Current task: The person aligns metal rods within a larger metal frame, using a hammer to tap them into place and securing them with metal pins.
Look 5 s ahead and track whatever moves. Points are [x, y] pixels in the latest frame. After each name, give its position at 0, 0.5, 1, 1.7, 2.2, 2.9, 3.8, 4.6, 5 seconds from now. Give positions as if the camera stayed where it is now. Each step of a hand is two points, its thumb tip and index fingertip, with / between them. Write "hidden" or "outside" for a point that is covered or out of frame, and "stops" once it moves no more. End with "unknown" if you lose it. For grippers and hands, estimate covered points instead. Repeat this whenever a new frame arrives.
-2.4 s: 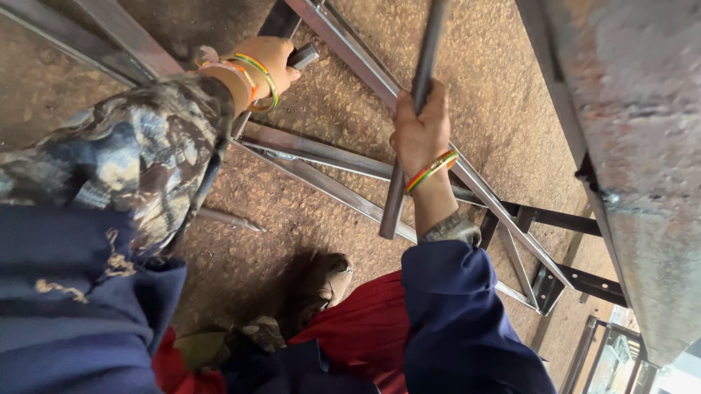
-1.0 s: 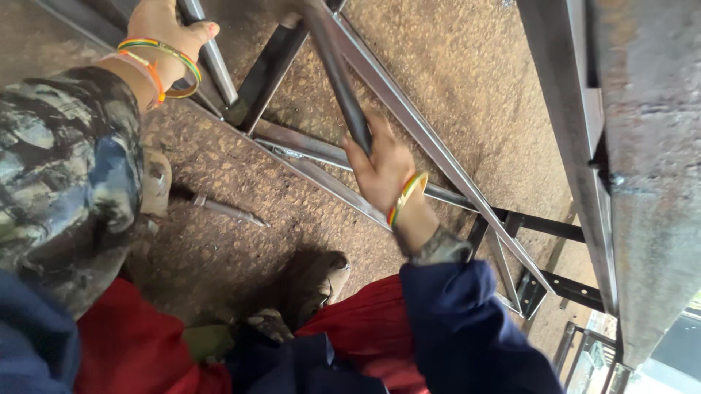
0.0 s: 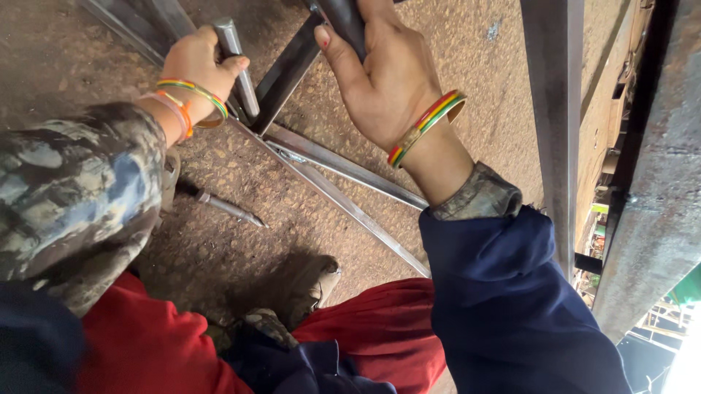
metal-handled hammer: [342, 16] [324, 38] [375, 110] [354, 137] [343, 130] [360, 28] [379, 17] [351, 47] [350, 82]
shiny steel rod chisel: [238, 68] [240, 67] [250, 73] [244, 73] [218, 51] [228, 57] [226, 54] [240, 71] [235, 73]
left hand: [242, 59]/[223, 51] [244, 61]/[229, 54] [256, 63]/[234, 57] [254, 67]/[233, 56] [220, 35]/[193, 28] [237, 45]/[208, 37] [230, 47]/[203, 41] [244, 66]/[220, 52] [241, 63]/[212, 56]
right hand: [328, 40]/outside [328, 81]/[338, 30] [366, 153]/[387, 124] [349, 180]/[364, 162] [338, 169]/[351, 149] [342, 48]/[360, 7] [359, 33]/outside [346, 84]/[358, 57] [351, 121]/[360, 105]

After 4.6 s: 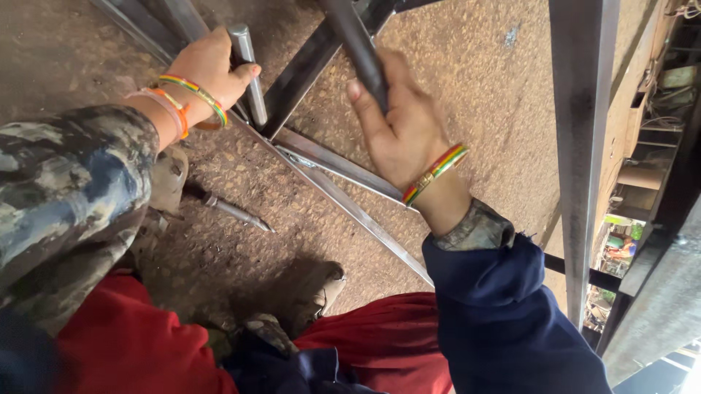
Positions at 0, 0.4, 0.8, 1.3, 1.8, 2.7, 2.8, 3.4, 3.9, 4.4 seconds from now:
metal-handled hammer: [361, 55] [360, 89] [400, 120] [366, 149] [367, 144] [360, 133] [372, 103] [379, 70] [362, 22] [348, 16]
shiny steel rod chisel: [250, 74] [244, 75] [262, 89] [260, 87] [239, 62] [237, 75] [239, 75] [233, 61] [246, 63] [242, 61]
left hand: [254, 69]/[230, 55] [251, 66]/[222, 58] [273, 91]/[247, 73] [273, 90]/[252, 74] [246, 56]/[232, 45] [240, 70]/[232, 59] [245, 65]/[236, 54] [236, 55]/[227, 40] [254, 62]/[239, 41] [247, 53]/[232, 34]
right hand: [355, 92]/[368, 64] [360, 128]/[370, 113] [392, 168]/[400, 145] [365, 195]/[378, 178] [359, 193]/[367, 181] [355, 173]/[363, 162] [367, 145]/[377, 127] [366, 106]/[380, 76] [346, 61]/[358, 38] [335, 44]/[358, 19]

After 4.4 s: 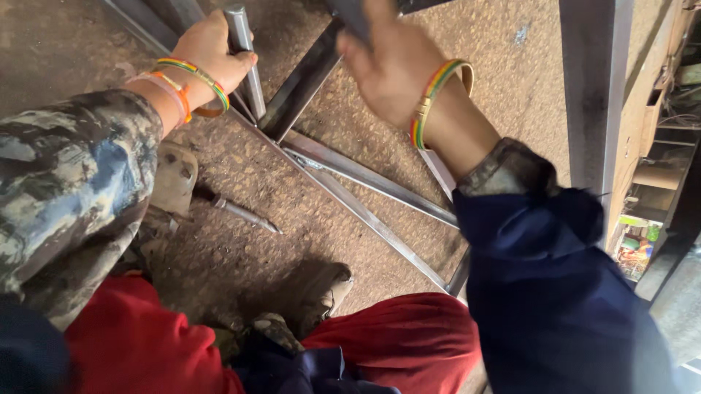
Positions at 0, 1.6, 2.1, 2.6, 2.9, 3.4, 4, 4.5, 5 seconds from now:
metal-handled hammer: [350, 15] hidden hidden [393, 101] [366, 162] [367, 156] [360, 154] [359, 157] [352, 157]
shiny steel rod chisel: [248, 63] [243, 58] [251, 73] [240, 56] [232, 61] [237, 57] [229, 46] [224, 46] [227, 61]
left hand: [252, 55]/[237, 37] [242, 47]/[221, 33] [252, 63]/[233, 51] [239, 40]/[216, 34] [229, 39]/[211, 35] [236, 40]/[225, 26] [226, 32]/[209, 31] [222, 34]/[195, 20] [226, 51]/[198, 35]

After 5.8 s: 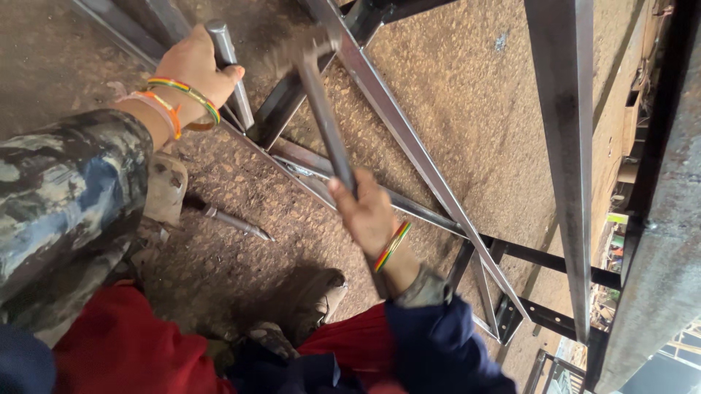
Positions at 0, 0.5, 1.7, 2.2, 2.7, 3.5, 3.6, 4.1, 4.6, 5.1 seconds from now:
metal-handled hammer: [333, 144] [338, 38] [337, 17] hidden hidden [394, 93] [384, 74] [365, 124] [391, 143] [383, 183]
shiny steel rod chisel: [232, 74] [236, 75] [231, 74] [232, 72] [235, 71] [250, 85] [254, 86] [236, 79] [264, 98] [238, 79]
left hand: [237, 71]/[203, 51] [244, 71]/[213, 50] [232, 67]/[200, 49] [236, 66]/[204, 47] [238, 66]/[213, 47] [256, 78]/[228, 64] [259, 78]/[233, 66] [243, 73]/[213, 62] [275, 102]/[248, 91] [248, 71]/[217, 70]
right hand: [330, 179]/[339, 183] [323, 66]/[345, 61] [300, 17]/[317, 4] outside/[327, 2] unknown

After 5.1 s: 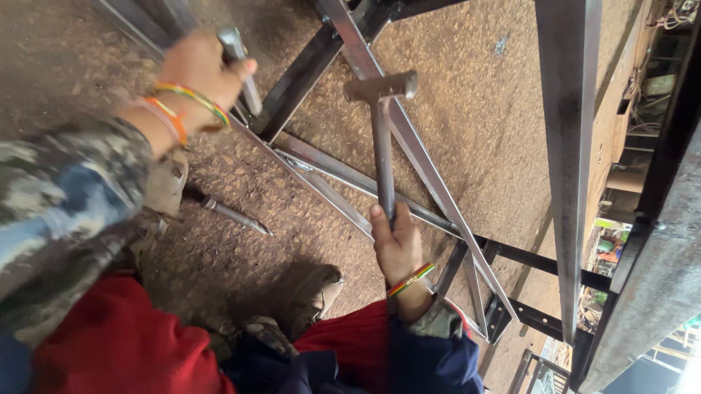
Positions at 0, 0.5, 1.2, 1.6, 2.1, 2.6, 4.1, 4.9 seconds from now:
metal-handled hammer: [384, 181] [364, 194] [362, 206] [364, 213] [373, 213] [370, 207] [343, 174] [360, 173]
shiny steel rod chisel: [242, 71] [240, 82] [219, 59] [207, 51] [269, 34] [272, 50] [274, 68] [273, 65]
left hand: [253, 63]/[220, 61] [248, 71]/[222, 71] [226, 50]/[219, 48] [217, 25]/[193, 15] [286, 51]/[256, 21] [284, 69]/[259, 37] [282, 89]/[254, 58] [287, 85]/[257, 52]
right hand: [374, 207]/[378, 211] [355, 215]/[356, 226] [355, 224]/[357, 237] [356, 232]/[355, 242] [363, 230]/[361, 243] [360, 228]/[358, 241] [337, 191]/[342, 201] [350, 188]/[348, 199]

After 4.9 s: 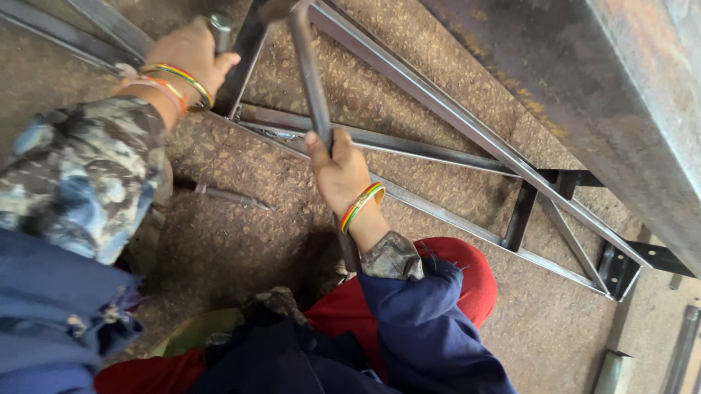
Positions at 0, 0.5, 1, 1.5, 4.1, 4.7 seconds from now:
metal-handled hammer: [320, 115] [341, 108] [369, 84] [367, 91] [379, 184] [421, 264]
shiny steel rod chisel: [219, 38] [234, 32] [233, 32] [224, 25] [98, 55] [261, 214]
left hand: [239, 54]/[201, 32] [252, 51]/[215, 31] [255, 52]/[220, 33] [254, 35]/[217, 20] [89, 18]/outside [277, 217]/[264, 215]
right hand: [309, 133]/[321, 148] [327, 124]/[337, 143] [336, 101]/[342, 115] [349, 101]/[350, 118] [370, 202]/[371, 213] [430, 243]/[431, 245]

